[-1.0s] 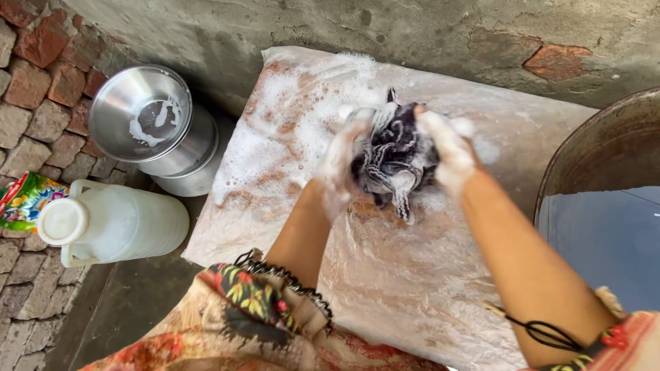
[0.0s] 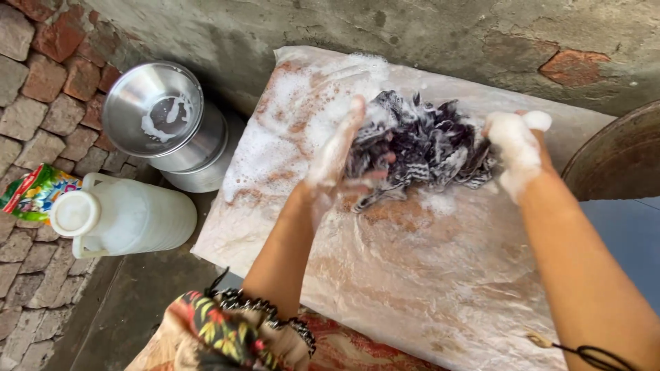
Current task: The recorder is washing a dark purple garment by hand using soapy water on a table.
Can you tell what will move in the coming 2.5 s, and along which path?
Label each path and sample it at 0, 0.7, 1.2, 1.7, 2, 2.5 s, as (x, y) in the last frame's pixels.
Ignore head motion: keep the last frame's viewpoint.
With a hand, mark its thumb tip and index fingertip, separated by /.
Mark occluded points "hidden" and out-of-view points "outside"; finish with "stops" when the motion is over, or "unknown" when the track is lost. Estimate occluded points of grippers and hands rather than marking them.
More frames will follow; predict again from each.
dark purple patterned garment: (421, 149) (399, 154) (407, 173) (398, 187) (390, 184) (391, 165)
left hand: (368, 111)/(367, 114) (365, 97)/(363, 109) (393, 144)/(368, 117) (365, 191)/(365, 179) (354, 174)/(358, 169) (368, 145)/(364, 135)
right hand: (484, 127)/(498, 118) (413, 115)/(420, 127) (425, 119)/(453, 122) (389, 148)/(413, 153) (379, 123)/(398, 136) (393, 125)/(403, 130)

